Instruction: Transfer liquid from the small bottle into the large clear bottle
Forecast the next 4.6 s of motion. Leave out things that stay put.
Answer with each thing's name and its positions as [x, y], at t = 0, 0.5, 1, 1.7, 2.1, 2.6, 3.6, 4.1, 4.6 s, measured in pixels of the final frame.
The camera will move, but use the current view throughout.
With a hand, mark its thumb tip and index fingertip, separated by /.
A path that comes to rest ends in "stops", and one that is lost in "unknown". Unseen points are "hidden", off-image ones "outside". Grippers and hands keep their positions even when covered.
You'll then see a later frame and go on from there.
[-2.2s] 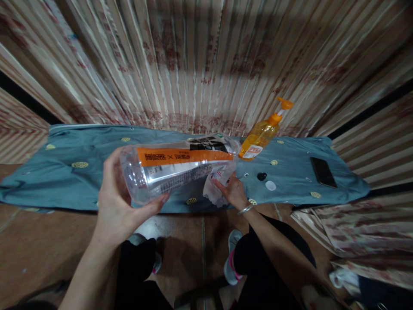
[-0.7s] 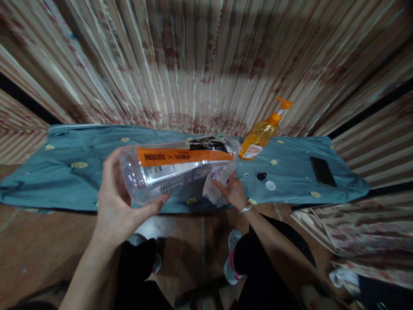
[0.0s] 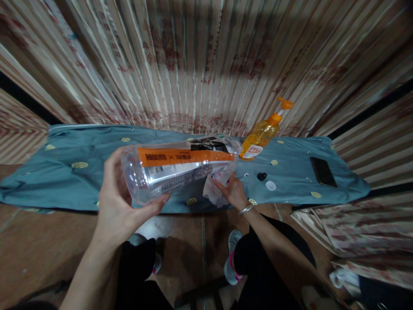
large clear bottle with orange label: [176, 169] [174, 169] [172, 168] [168, 167] [163, 165] [163, 164] hidden hidden [163, 163]
left hand: [172, 194]/[133, 145] [173, 194]/[133, 144] [167, 192]/[130, 146] [161, 190]/[127, 147] [157, 186]/[127, 146] [155, 186]/[124, 144] unknown

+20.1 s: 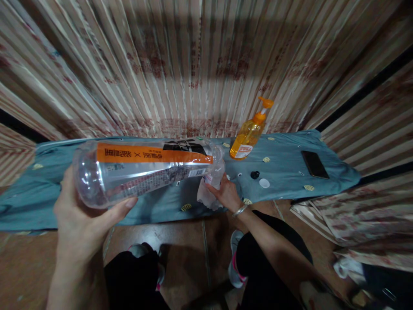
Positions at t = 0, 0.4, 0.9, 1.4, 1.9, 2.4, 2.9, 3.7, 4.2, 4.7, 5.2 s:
left hand: [140, 192]/[105, 154] [141, 193]/[110, 158] [143, 194]/[106, 155] [144, 195]/[100, 153] [141, 194]/[93, 151] [141, 192]/[101, 150] [142, 190]/[107, 152] [144, 188]/[108, 150] [141, 188]/[109, 154] [143, 187]/[110, 151] [139, 187]/[103, 148]

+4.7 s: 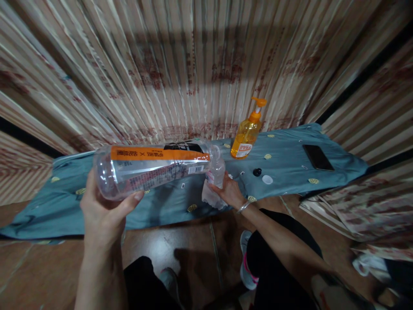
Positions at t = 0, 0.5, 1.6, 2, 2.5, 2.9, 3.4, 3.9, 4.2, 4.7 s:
left hand: [149, 188]/[119, 158] [146, 188]/[113, 156] [148, 190]/[112, 155] [149, 190]/[114, 157] [150, 190]/[111, 155] [150, 190]/[113, 155] [151, 191]/[113, 157] [154, 191]/[114, 156] [153, 191]/[113, 155] [153, 192]/[108, 152]

